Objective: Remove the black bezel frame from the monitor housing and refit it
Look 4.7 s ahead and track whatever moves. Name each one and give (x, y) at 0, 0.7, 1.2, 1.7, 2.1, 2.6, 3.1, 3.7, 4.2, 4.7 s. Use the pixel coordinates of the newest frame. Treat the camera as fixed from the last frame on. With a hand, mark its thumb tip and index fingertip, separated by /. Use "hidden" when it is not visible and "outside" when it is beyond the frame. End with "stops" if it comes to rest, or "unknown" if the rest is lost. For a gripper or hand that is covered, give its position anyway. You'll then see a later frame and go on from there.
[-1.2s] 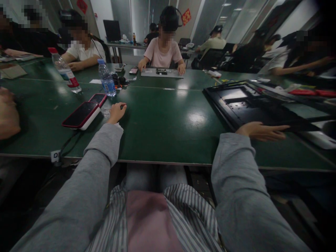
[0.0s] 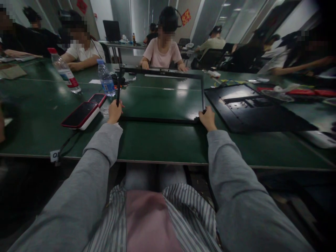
black rectangular bezel frame: (161, 95) (161, 105) stops
left hand: (131, 102)/(132, 102) (134, 109)/(133, 108) stops
right hand: (207, 110)/(210, 105) (210, 114)/(210, 111) stops

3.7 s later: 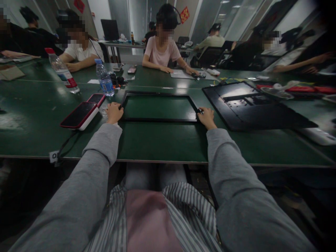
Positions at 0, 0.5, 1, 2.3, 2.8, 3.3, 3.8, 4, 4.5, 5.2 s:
black rectangular bezel frame: (159, 107) (160, 107) (160, 107) (161, 104) (166, 95) (176, 66) (166, 83) (164, 93) (161, 91) (161, 99)
black monitor housing panel: (250, 106) (250, 106) (250, 106) (251, 105) (217, 103) (188, 100) (161, 98) stops
left hand: (132, 109)/(133, 107) (133, 109)/(134, 107) (132, 109)/(133, 107) (148, 116)/(143, 114) (148, 109)/(142, 109) (144, 100)/(138, 102) (145, 105)/(140, 103) (148, 108)/(141, 105) (145, 109)/(140, 107) (145, 108)/(141, 112)
right hand: (209, 114)/(209, 109) (209, 114)/(209, 110) (209, 114)/(209, 109) (265, 122)/(295, 115) unknown

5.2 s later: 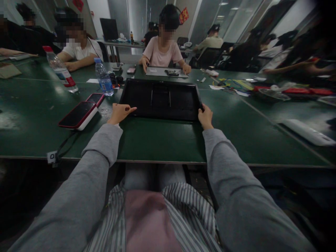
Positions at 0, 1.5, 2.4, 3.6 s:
left hand: (144, 108)/(140, 112) (133, 105)/(130, 104) (135, 105)/(129, 103) (133, 103)/(129, 99)
right hand: (209, 109)/(211, 104) (210, 109)/(212, 104) (211, 107)/(211, 103) (207, 103)/(213, 98)

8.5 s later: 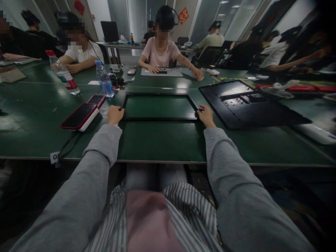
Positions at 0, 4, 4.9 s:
black rectangular bezel frame: (159, 106) (165, 93) (164, 100)
left hand: (133, 110)/(133, 111) (147, 112)/(143, 109) (144, 105)/(143, 111)
right hand: (208, 112)/(209, 106) (213, 103)/(216, 97) (213, 110)/(215, 104)

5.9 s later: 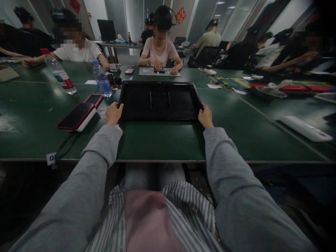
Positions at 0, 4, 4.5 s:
black rectangular bezel frame: (159, 101) (164, 86) (159, 101)
black monitor housing panel: (160, 101) (251, 107) (251, 107)
right hand: (209, 109)/(211, 104) (217, 103)/(223, 95) (207, 111)/(207, 106)

